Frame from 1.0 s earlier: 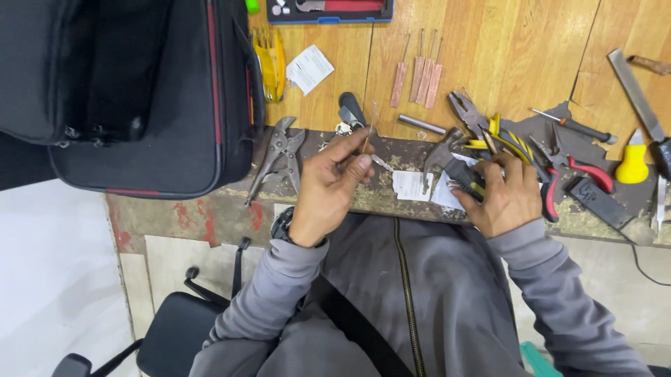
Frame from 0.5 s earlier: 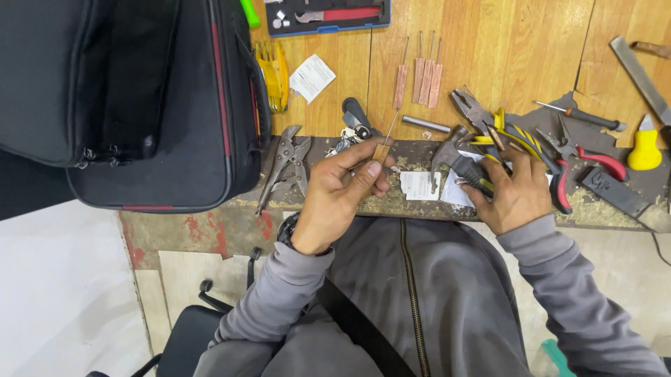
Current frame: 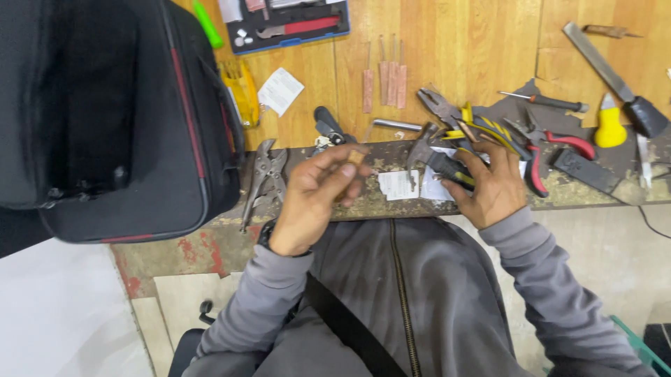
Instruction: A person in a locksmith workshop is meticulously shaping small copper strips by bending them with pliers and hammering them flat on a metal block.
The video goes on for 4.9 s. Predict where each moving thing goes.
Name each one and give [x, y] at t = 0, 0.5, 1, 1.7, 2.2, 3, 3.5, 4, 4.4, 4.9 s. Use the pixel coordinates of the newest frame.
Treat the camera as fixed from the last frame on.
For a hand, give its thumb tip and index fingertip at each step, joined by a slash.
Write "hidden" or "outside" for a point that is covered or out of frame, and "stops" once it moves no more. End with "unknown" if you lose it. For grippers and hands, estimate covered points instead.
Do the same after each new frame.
yellow and black combination pliers: [462, 124] [465, 124] [467, 116] [472, 140] [472, 146] [470, 139] [469, 137] [470, 138] [474, 144] [465, 147]
wooden-handled lock pick: [358, 156] [348, 171] [325, 173] [390, 163] [390, 165] [386, 152] [388, 147] stops
left hand: [353, 167]/[364, 152] [346, 163]/[357, 163] [339, 163]/[347, 153] [375, 178]/[384, 153] [375, 176]/[389, 151] [378, 155]/[387, 149] [385, 156]/[395, 131] [384, 158]/[397, 132] [392, 159]/[402, 131] [391, 148]/[404, 130]
right hand: [445, 181]/[458, 154] [470, 154]/[485, 141] [482, 136]/[492, 128] [464, 167]/[462, 130] [464, 168]/[474, 142] [488, 156]/[479, 141] [467, 161]/[450, 147] [469, 165]/[457, 155] [478, 161]/[468, 162] [484, 168]/[471, 174]

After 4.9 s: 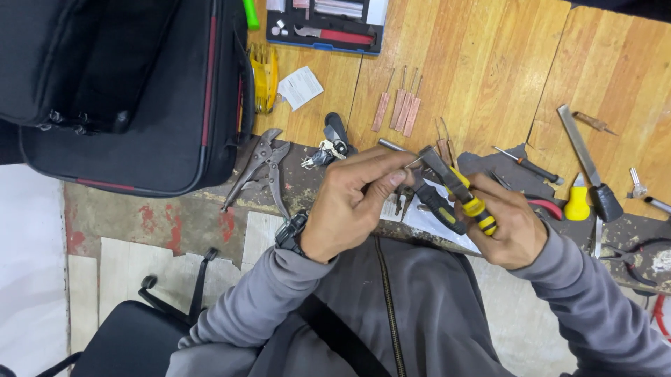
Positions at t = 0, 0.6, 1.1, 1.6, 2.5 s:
yellow and black combination pliers: [459, 188] [435, 186] [480, 150] [513, 112] [507, 117]
wooden-handled lock pick: [403, 169] [350, 164] [334, 164] [348, 183] [370, 195]
left hand: [403, 171]/[417, 159] [343, 159]/[363, 131] [335, 154]/[340, 132] [348, 172]/[354, 157] [372, 183]/[371, 170]
right hand: [471, 212]/[458, 214] [425, 236]/[420, 210] [462, 188]/[482, 175] [492, 143]/[519, 128] [447, 158]/[455, 151]

